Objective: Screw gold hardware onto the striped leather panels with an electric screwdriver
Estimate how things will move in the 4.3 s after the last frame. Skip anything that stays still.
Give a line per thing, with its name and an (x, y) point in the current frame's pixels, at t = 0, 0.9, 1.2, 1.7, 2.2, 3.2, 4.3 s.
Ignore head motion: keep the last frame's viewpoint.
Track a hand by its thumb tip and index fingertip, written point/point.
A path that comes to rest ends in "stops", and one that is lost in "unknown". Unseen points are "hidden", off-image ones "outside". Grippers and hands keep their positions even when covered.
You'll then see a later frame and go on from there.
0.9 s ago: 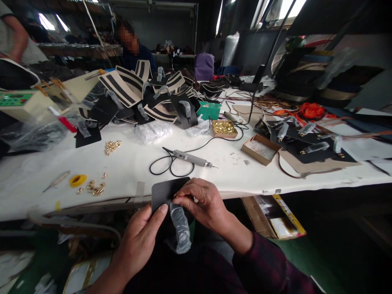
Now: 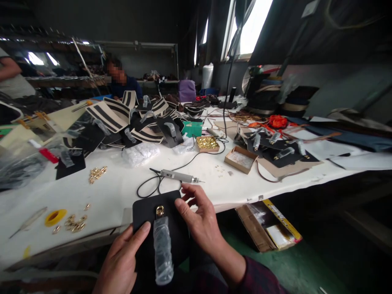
black-backed leather panel with gold hardware and wrapped handle: (161, 235) (268, 128) hidden hidden hidden hidden hidden
beige and black striped leather panel with wrapped handle: (171, 131) (171, 131) (171, 131) (166, 130) (108, 198) (75, 272) (89, 253)
small gold ring fitting: hidden hidden hidden hidden hidden (89, 203) (77, 234)
left hand: (147, 220)/(149, 214) (160, 195)/(162, 196) (154, 195)/(159, 199) unknown
right hand: (178, 201)/(181, 188) (273, 130)/(274, 134) (195, 150)/(198, 148) (162, 127)/(165, 128) (101, 205)/(103, 204) (89, 207)/(85, 206) (81, 232)/(80, 235)

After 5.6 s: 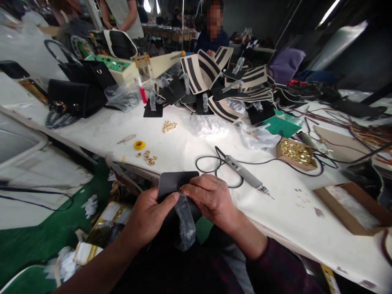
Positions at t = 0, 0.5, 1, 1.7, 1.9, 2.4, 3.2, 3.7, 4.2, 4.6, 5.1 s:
beige and black striped leather panel with wrapped handle: (179, 204) (176, 204) (180, 197) (195, 217) (205, 247) (196, 236) (203, 225) (209, 234) (207, 236) (207, 234) (210, 229)
small gold ring fitting: (181, 189) (179, 188) (187, 191) (199, 203) hidden hidden hidden hidden hidden hidden hidden
left hand: (180, 194)/(179, 196) (177, 192)/(177, 189) (178, 208)/(179, 190) (180, 242)/(196, 212) (193, 222)/(206, 207) (211, 206)/(215, 199) (211, 201)/(215, 194) (214, 203)/(217, 196) (216, 200)/(217, 195) stops
right hand: (189, 193)/(181, 191) (184, 198)/(178, 187) (189, 195)/(188, 196) (198, 228)/(200, 205) (210, 217)/(206, 211) (222, 205)/(217, 202) (218, 200)/(218, 202) (223, 201)/(231, 201) (223, 197)/(233, 198) (241, 200)/(246, 195) (311, 212)/(303, 209)

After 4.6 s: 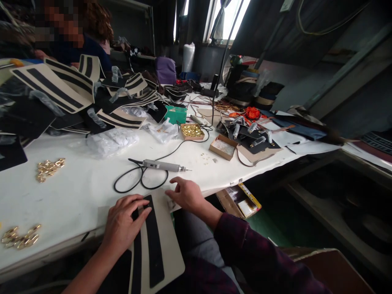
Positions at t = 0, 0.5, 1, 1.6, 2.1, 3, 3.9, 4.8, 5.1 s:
beige and black striped leather panel with wrapped handle: (153, 245) (154, 237) (155, 245) (153, 247) (153, 249) (155, 244) stops
right hand: (168, 191)/(172, 183) (210, 164)/(208, 165) (208, 185)/(208, 181) (209, 184)/(207, 183) (211, 190)/(210, 189) (153, 204)/(148, 207) (147, 202)/(148, 207) (148, 204)/(154, 202) (148, 205)/(154, 201)

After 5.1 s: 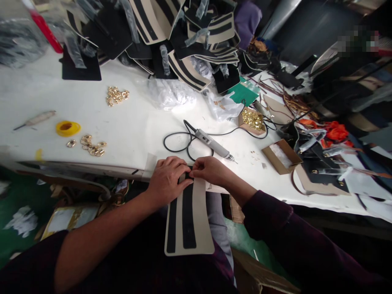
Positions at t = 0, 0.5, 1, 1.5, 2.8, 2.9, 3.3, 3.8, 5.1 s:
gray corded electric screwdriver: (214, 145) (214, 145) (214, 145) (214, 145) (212, 143) (217, 137) (247, 137) (228, 148) (224, 151)
right hand: (190, 175)/(195, 174) (192, 174)/(198, 174) (202, 160)/(206, 162) (192, 174)/(196, 174) (214, 150)/(217, 145) (218, 145)/(220, 140) (228, 139)/(227, 136) (201, 149)/(200, 152) (196, 152)/(198, 161)

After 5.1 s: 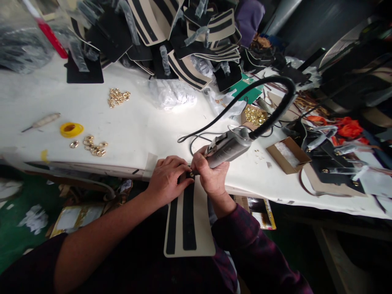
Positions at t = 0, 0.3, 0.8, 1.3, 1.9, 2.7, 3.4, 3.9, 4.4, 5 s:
beige and black striped leather panel with wrapped handle: (189, 215) (189, 214) (187, 215) (188, 215) (188, 211) (203, 217) (182, 222) (135, 212) (100, 224) (139, 199)
gray corded electric screwdriver: (223, 149) (216, 148) (215, 149) (211, 145) (218, 134) (229, 146) stops
small gold ring fitting: hidden hidden hidden hidden hidden hidden hidden hidden (101, 145) (153, 172)
small flat-headed gold screw: (192, 175) (192, 175) (192, 175) (192, 175) (192, 175) (190, 179) hidden hidden (109, 251) hidden
left hand: (191, 179)/(190, 172) (190, 178)/(190, 170) (190, 178)/(191, 169) (189, 177)/(190, 170) (191, 178)/(192, 169) (191, 180)/(185, 165) (188, 220)/(191, 212) (132, 192)/(142, 183) (93, 189)/(107, 186) (122, 206)/(136, 196)
right hand: (195, 151)/(197, 161) (188, 156)/(194, 161) (187, 158)/(194, 163) (184, 153)/(193, 162) (213, 139)/(219, 133) (233, 248)/(219, 233) (188, 240)/(173, 231) (118, 162)/(128, 168) (103, 145)/(102, 144) (151, 175)/(158, 173)

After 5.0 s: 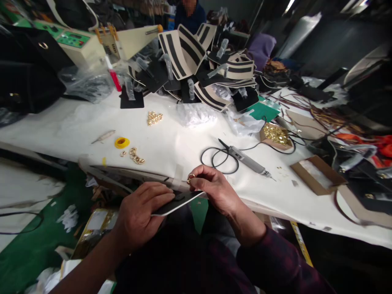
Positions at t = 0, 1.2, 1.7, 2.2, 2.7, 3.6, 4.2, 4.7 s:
beige and black striped leather panel with wrapped handle: (178, 201) (232, 253) (231, 250) (230, 247) (228, 247) (213, 228) (210, 215) (205, 213)
small gold ring fitting: (190, 178) (249, 237) (242, 236) (243, 233) (237, 231) hidden hidden hidden
small flat-headed gold screw: hidden hidden hidden hidden hidden (205, 248) (205, 232) (201, 227)
left hand: (165, 205)/(176, 198) (217, 237)/(232, 234) (215, 236)/(233, 234) (214, 231)/(230, 231) (212, 230)/(230, 231) (224, 199)/(219, 195) (209, 186)/(209, 162) (215, 184)/(214, 178)
right hand: (191, 180)/(193, 180) (254, 242)/(247, 236) (245, 242)/(241, 241) (248, 240)/(242, 232) (242, 237)/(237, 230) (231, 202)/(229, 201) (221, 183)/(223, 183) (215, 181)/(220, 182)

